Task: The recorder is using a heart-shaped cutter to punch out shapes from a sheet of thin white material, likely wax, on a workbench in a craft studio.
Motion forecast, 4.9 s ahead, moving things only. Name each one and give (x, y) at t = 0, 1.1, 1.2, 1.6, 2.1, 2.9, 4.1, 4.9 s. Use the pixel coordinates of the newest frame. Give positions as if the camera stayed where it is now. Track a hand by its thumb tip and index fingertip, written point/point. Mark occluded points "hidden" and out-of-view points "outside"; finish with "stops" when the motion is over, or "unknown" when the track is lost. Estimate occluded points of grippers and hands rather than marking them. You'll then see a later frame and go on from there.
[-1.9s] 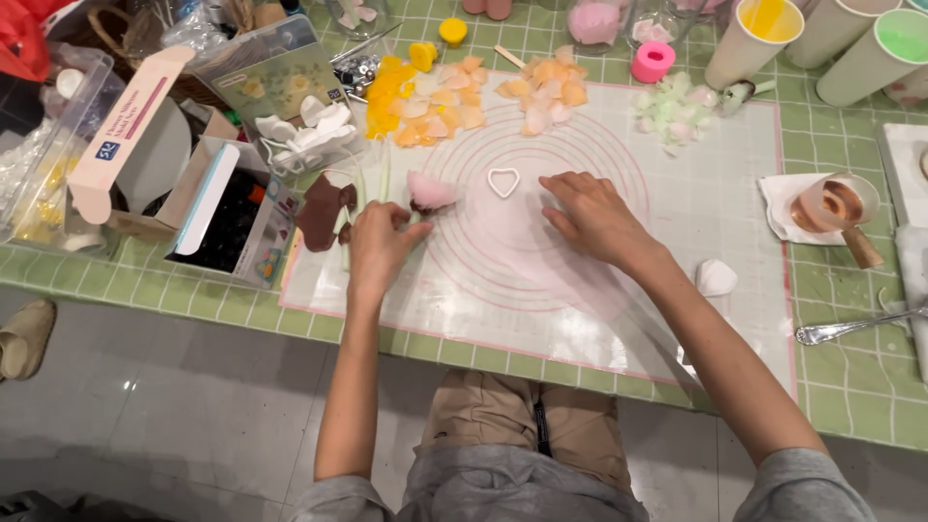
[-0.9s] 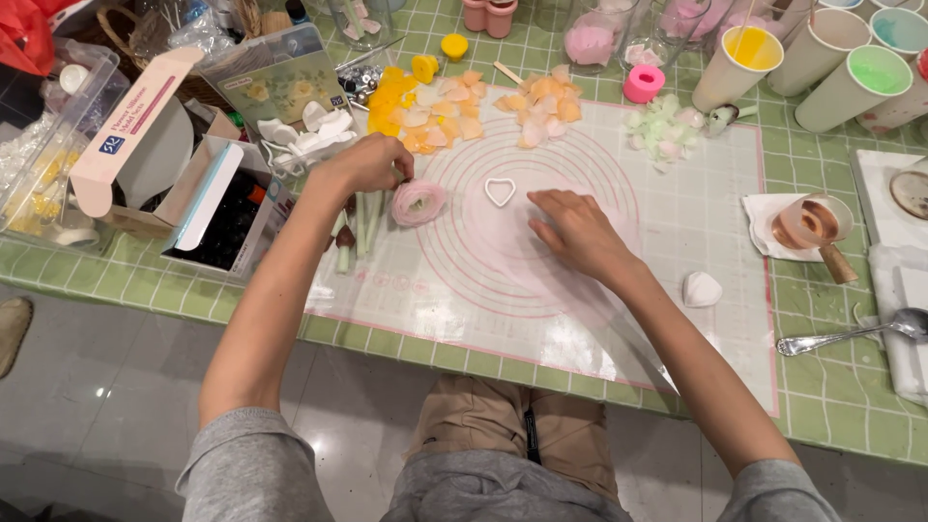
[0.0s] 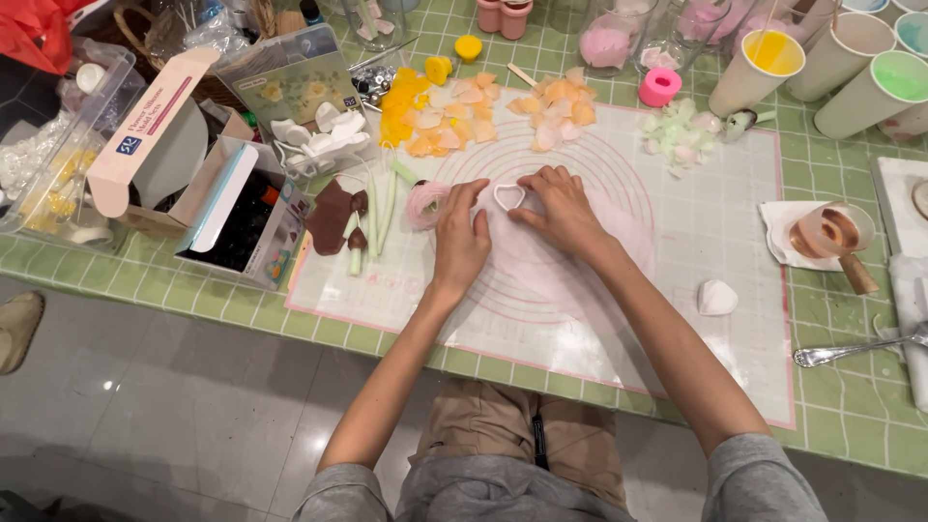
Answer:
left hand: (482, 216)/(487, 183) (487, 226)/(499, 192) (488, 225)/(500, 187) (493, 225)/(497, 183) (506, 216)/(512, 187) (509, 213)/(514, 187) (507, 210)/(526, 182) (507, 208)/(516, 197)
right hand: (513, 217)/(521, 186) (509, 217)/(520, 189) (511, 217)/(520, 192) (510, 220)/(521, 194) (517, 201)/(521, 193) (564, 210)/(564, 184) (540, 255)/(563, 190) (558, 266)/(569, 211)

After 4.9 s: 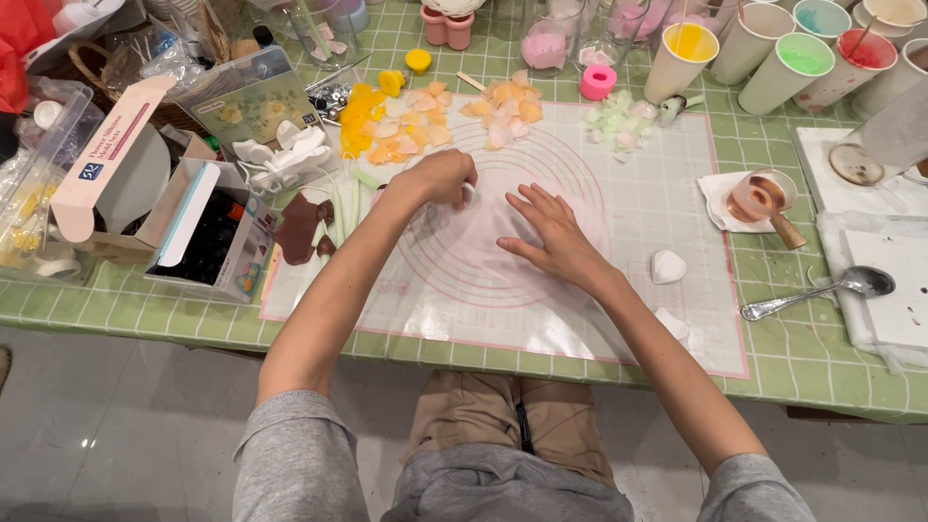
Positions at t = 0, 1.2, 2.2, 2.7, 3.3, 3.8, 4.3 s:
white heart-shaped cutter: (465, 193) (595, 303) (606, 310) (596, 310) (599, 312) (613, 316) hidden
thin pale pink wax petal: hidden (589, 303) (600, 311) (591, 311) (596, 313) (610, 317) (631, 314)
left hand: (456, 204)/(463, 193) (608, 311)/(611, 313) (613, 318)/(631, 285) (597, 319)/(613, 306) (605, 315)/(601, 299) (617, 307)/(612, 305) (635, 298)/(640, 301)
right hand: (503, 249)/(508, 198) (600, 326)/(605, 297) (594, 341)/(598, 284) (582, 342)/(587, 286) (617, 324)/(611, 295) (632, 326)/(621, 307) (661, 328)/(649, 317)

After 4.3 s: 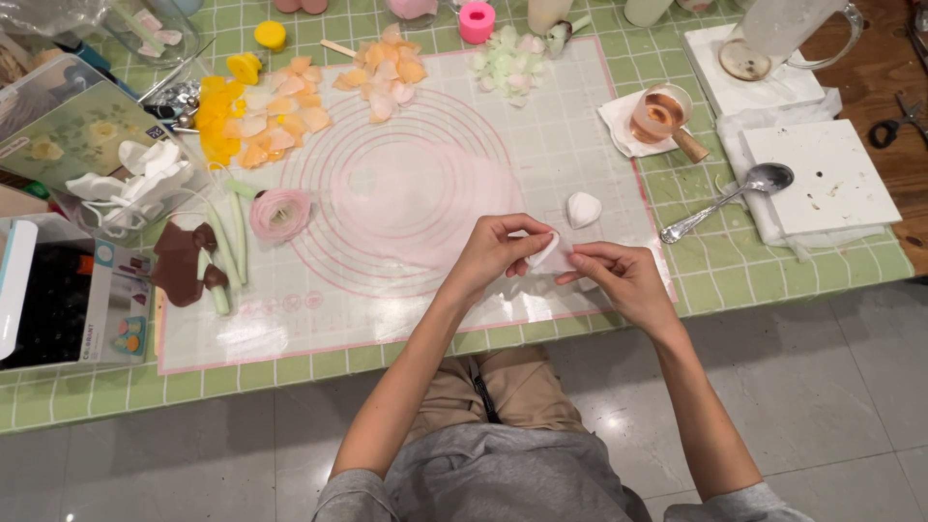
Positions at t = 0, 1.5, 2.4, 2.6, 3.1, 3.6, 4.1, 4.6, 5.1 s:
white petal mold half: (583, 209) (583, 209) (583, 209) (583, 209) (583, 209) (592, 205) (520, 145) (477, 161) (486, 160)
white petal mold half: hidden (580, 238) (571, 242) (571, 241) (577, 243) (644, 228) (589, 173) (495, 148) (492, 150)
thin pale pink wax petal: (548, 255) (577, 236) (570, 242) (569, 242) (575, 244) (642, 227) (588, 174) (497, 151) hidden
left hand: (546, 238)/(552, 240) (571, 233)/(567, 235) (568, 234)/(554, 231) (564, 236)/(555, 231) (574, 237)/(561, 221) (596, 228)/(601, 186) (501, 133)/(517, 122) (473, 158)/(468, 144) (487, 160)/(481, 141)
right hand: (579, 261)/(567, 253) (584, 255)/(581, 215) (581, 243)/(571, 218) (583, 242)/(574, 219) (589, 243)/(581, 222) (657, 230)/(643, 209) (618, 169)/(590, 161) (519, 148)/(495, 140) (517, 148)/(490, 140)

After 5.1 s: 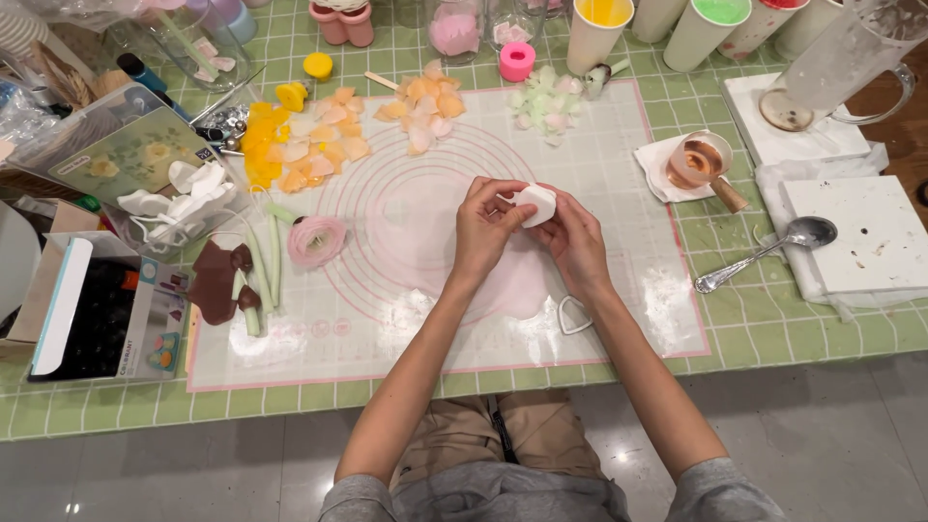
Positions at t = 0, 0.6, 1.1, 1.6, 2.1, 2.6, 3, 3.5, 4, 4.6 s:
white petal mold half: (531, 206) (541, 202) (539, 211) (532, 215) (532, 214) (525, 211) (522, 222) (514, 212) (582, 287) (582, 287)
white petal mold half: (542, 202) (548, 200) (543, 210) (537, 213) (537, 212) (532, 212) (533, 219) (584, 203) (609, 216) (585, 214)
thin pale pink wax petal: hidden hidden hidden hidden hidden hidden hidden (583, 204) (609, 217) (585, 215)
left hand: (534, 207)/(528, 187) (537, 208)/(530, 170) (536, 213)/(539, 208) (531, 210)/(531, 213) (532, 209)/(531, 215) (524, 202)/(529, 190) (528, 217)/(527, 199) (526, 222)/(516, 200) (562, 245)/(571, 229) (569, 224)/(566, 193)
right hand: (564, 197)/(536, 186) (545, 210)/(541, 188) (541, 218)/(538, 199) (535, 217)/(531, 203) (536, 216)/(532, 205) (550, 212)/(525, 194) (537, 220)/(530, 196) (622, 196)/(580, 180) (649, 207)/(607, 193) (615, 211)/(595, 199)

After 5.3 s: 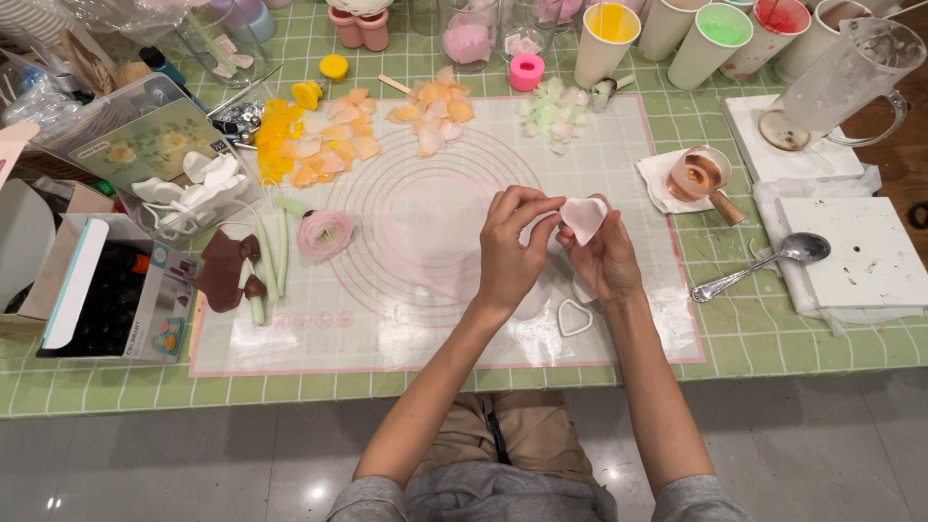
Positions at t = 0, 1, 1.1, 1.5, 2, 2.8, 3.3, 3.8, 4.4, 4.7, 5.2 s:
white heart-shaped cutter: (574, 316) (574, 316) (574, 316) (574, 316) (574, 316) (574, 316) (494, 291) (382, 240) (385, 239) stops
white petal mold half: (583, 219) (566, 215) (561, 227) hidden hidden (659, 272) (637, 265) (631, 284) stops
thin pale pink wax petal: (581, 219) (521, 224) (490, 226) (413, 273) (375, 315) (316, 317) (316, 317) hidden hidden hidden hidden
left hand: (555, 217)/(562, 199) (521, 222)/(503, 225) (488, 222)/(479, 220) (410, 276)/(415, 264) (372, 308)/(373, 296) (496, 333)/(503, 308) (503, 308)/(494, 275) (390, 258)/(362, 220) (390, 254)/(363, 221) (388, 253)/(362, 219) (389, 251)/(369, 232)
right hand: (621, 210)/(588, 205) (584, 213)/(575, 186) (576, 223)/(559, 206) (427, 305)/(425, 294) (393, 329)/(387, 321) (632, 252)/(641, 243) (603, 263)/(623, 249) (445, 251)/(444, 233) (395, 251)/(390, 226) (396, 251)/(395, 226) (396, 255)/(399, 231)

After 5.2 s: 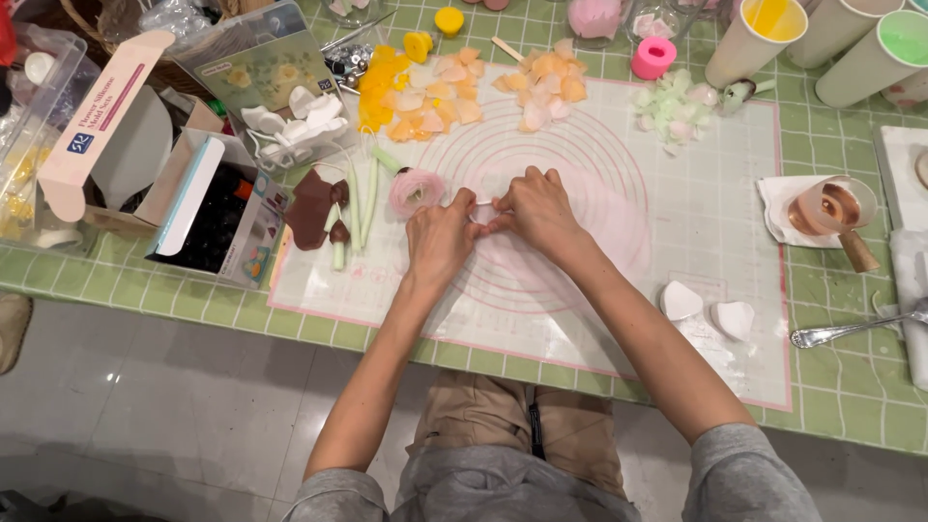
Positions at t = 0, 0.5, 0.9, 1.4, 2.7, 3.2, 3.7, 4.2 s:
white heart-shaped cutter: (483, 213) (483, 215) (491, 220) (499, 223) (508, 217) (579, 293) (616, 300) (674, 338)
thin pale pink wax petal: hidden hidden hidden hidden (507, 214) (575, 287) (614, 297) (746, 305)
left hand: (485, 227)/(470, 204) (488, 229)/(471, 203) (485, 227)/(485, 194) (491, 231)/(502, 200) (512, 219)/(509, 202) (583, 287)/(583, 272) (620, 293)/(629, 283) (660, 313)/(687, 296)
right hand: (490, 233)/(497, 208) (491, 231)/(498, 210) (506, 224)/(504, 191) (525, 242)/(520, 220) (533, 270)/(531, 224) (586, 309)/(589, 269) (640, 307)/(631, 296) (756, 319)/(745, 312)

